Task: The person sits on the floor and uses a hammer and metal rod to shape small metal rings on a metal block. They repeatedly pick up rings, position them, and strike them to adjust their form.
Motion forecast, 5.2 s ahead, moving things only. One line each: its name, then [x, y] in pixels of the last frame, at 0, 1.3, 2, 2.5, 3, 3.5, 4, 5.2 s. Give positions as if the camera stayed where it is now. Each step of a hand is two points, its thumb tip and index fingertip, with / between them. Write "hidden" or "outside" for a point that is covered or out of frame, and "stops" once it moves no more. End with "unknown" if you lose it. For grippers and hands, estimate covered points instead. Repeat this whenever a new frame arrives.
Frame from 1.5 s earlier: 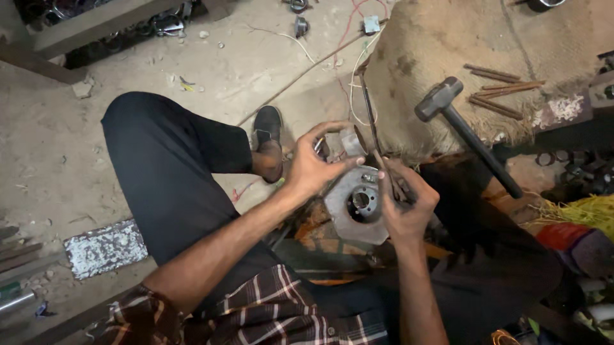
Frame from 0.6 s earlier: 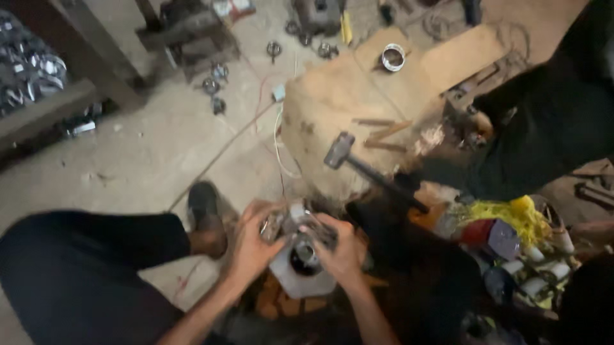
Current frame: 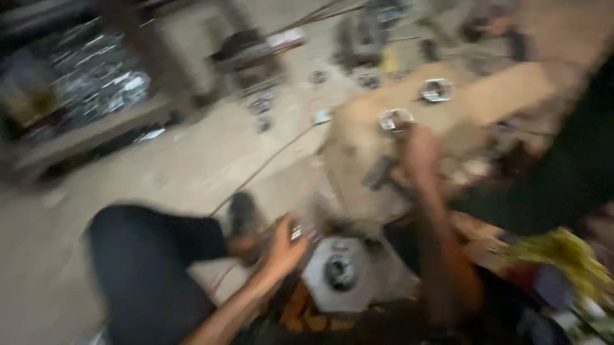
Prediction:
small steel ring: [296, 231] [296, 237] [305, 241] [297, 242] [290, 243] [292, 214] [295, 206] hidden
left hand: [306, 233]/[298, 215] [320, 243]/[313, 234] [305, 238]/[305, 238] [277, 196]/[276, 197] [292, 243]/[293, 239] [294, 217]/[292, 208] [297, 214]/[293, 199] unknown
right hand: [398, 136]/[399, 126] [316, 244]/[321, 233] [319, 255]/[318, 237] unknown

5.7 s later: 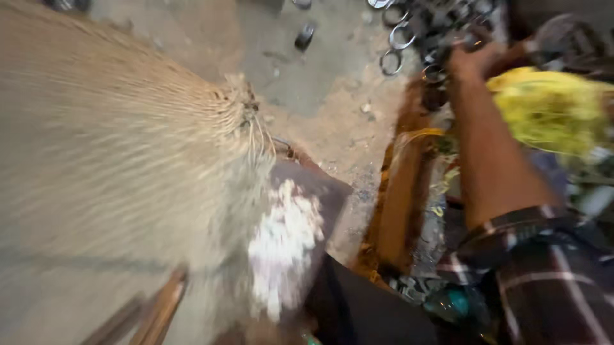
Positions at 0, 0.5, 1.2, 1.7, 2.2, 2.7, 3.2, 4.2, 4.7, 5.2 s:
steel ring with side holes: [472, 38] outside outside outside outside outside outside outside outside outside
right hand: [455, 24]/[480, 19] outside outside outside outside outside outside outside outside outside

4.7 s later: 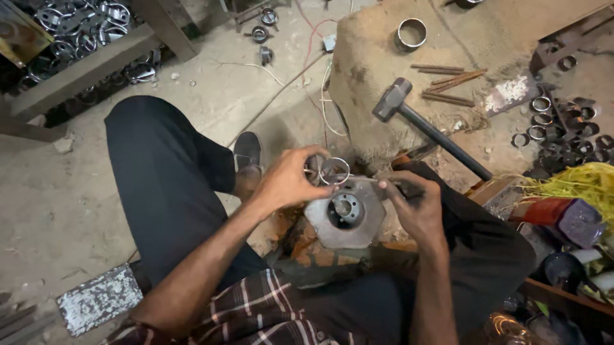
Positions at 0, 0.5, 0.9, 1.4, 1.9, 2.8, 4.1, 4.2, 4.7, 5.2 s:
thin metal rod: [363, 178] [356, 167] [356, 162] [363, 154] [351, 161] [350, 158] hidden hidden [374, 183] [349, 171]
small steel ring: [314, 167] [295, 151] [298, 152] [305, 154] [310, 149] [318, 143] [351, 158] [354, 159] [357, 167] [342, 152]
steel ring with side holes: [335, 172] [331, 154] [335, 143] [343, 132] [334, 145] [327, 136] [359, 158] [360, 158] [368, 163] [343, 150]
left hand: [334, 191]/[329, 159] [306, 153]/[293, 128] [318, 161]/[321, 132] [318, 153]/[318, 137] [320, 155]/[320, 140] [329, 153]/[331, 140] [352, 177]/[361, 160] [346, 180]/[356, 170] [345, 186]/[359, 179] [340, 172]/[340, 159]
right hand: [384, 184]/[384, 180] [377, 172]/[367, 181] [376, 169]/[366, 177] [380, 173]/[383, 177] [373, 174]/[371, 175] [360, 176]/[354, 168] [358, 181]/[360, 160] [360, 179]/[362, 162] [360, 183]/[363, 169] [349, 177]/[352, 169]

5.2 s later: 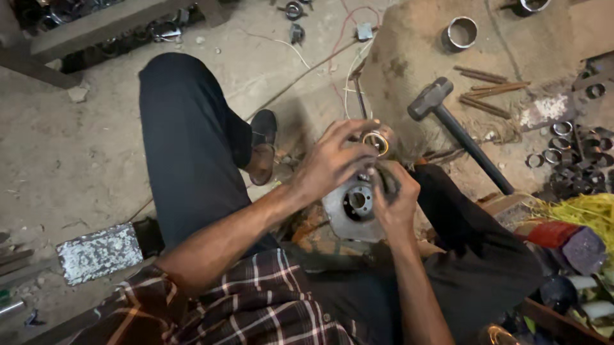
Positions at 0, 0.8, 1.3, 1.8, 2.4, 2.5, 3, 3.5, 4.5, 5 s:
thin metal rod: [374, 165] hidden hidden [383, 164] [379, 166] [376, 166] hidden hidden hidden [354, 193]
small steel ring: [374, 145] hidden hidden hidden [365, 150] [361, 152] [352, 160] hidden hidden hidden
steel ring with side holes: [376, 143] [379, 143] [376, 142] [373, 145] [366, 150] [363, 152] [354, 159] [350, 167] [361, 161] [355, 190]
left hand: [368, 164]/[372, 151] [366, 171]/[385, 127] [365, 162]/[379, 121] [361, 171]/[374, 127] [362, 168]/[365, 132] [361, 171]/[361, 137] [355, 177]/[346, 144] [349, 180]/[355, 154] [347, 184]/[364, 157] [354, 208]/[362, 180]
right hand: [373, 171]/[377, 163] [387, 170]/[391, 160] [391, 161]/[390, 155] [388, 169]/[392, 158] [383, 173]/[390, 164] [381, 177]/[388, 165] [365, 179]/[376, 164] [359, 190]/[369, 173] [368, 188]/[383, 159] [367, 204]/[366, 193]

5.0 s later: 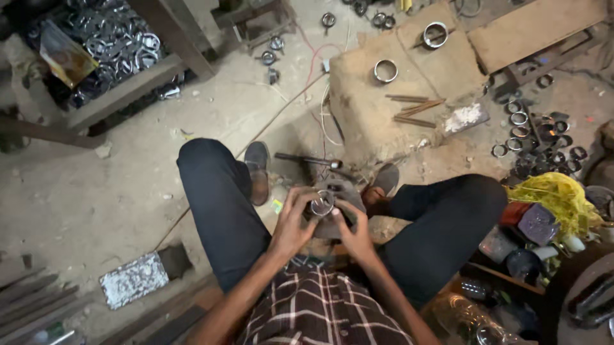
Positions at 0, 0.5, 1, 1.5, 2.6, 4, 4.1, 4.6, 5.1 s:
thin metal rod: [326, 205] [328, 206] hidden hidden hidden hidden hidden [326, 210] [280, 213]
steel ring with side holes: [321, 203] [322, 206] [316, 200] [314, 197] [309, 200] [312, 198] [311, 198] [308, 196] [294, 197]
left hand: [318, 217]/[318, 196] [321, 219]/[320, 191] [325, 214]/[315, 188] [322, 209]/[314, 183] [322, 208]/[309, 185] [302, 200]/[306, 181] [303, 204]/[310, 182] [319, 205]/[311, 178] [267, 190]/[303, 187]
right hand: [336, 212]/[336, 203] [338, 208]/[334, 203] [342, 204]/[340, 200] [338, 202]/[343, 190] [333, 206]/[332, 197] [330, 208]/[332, 199] [331, 208]/[333, 201] [334, 211]/[332, 206] [341, 205]/[337, 192]

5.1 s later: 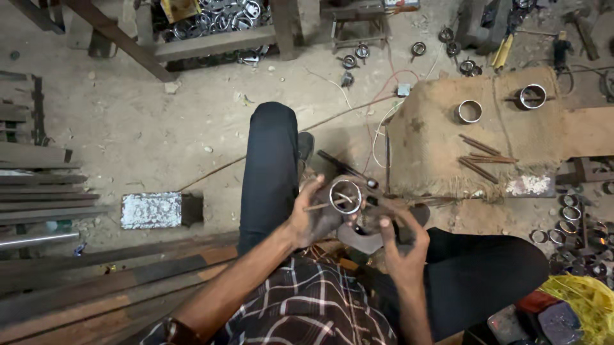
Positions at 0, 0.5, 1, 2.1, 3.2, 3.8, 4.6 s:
thin metal rod: [326, 204] hidden hidden [363, 239] hidden hidden hidden
steel ring with side holes: [345, 196] [349, 231] [354, 222] stops
left hand: [323, 179]/[357, 189] [359, 222]/[361, 221] [364, 226]/[364, 220] [365, 231]/[362, 222] [364, 217]/[359, 224] [363, 215]/[359, 223] [364, 224]/[359, 218]
right hand: [384, 221]/[384, 208] [360, 229]/[364, 222] [369, 221]/[370, 213] [375, 221]/[377, 220] [367, 227]/[370, 218] stops

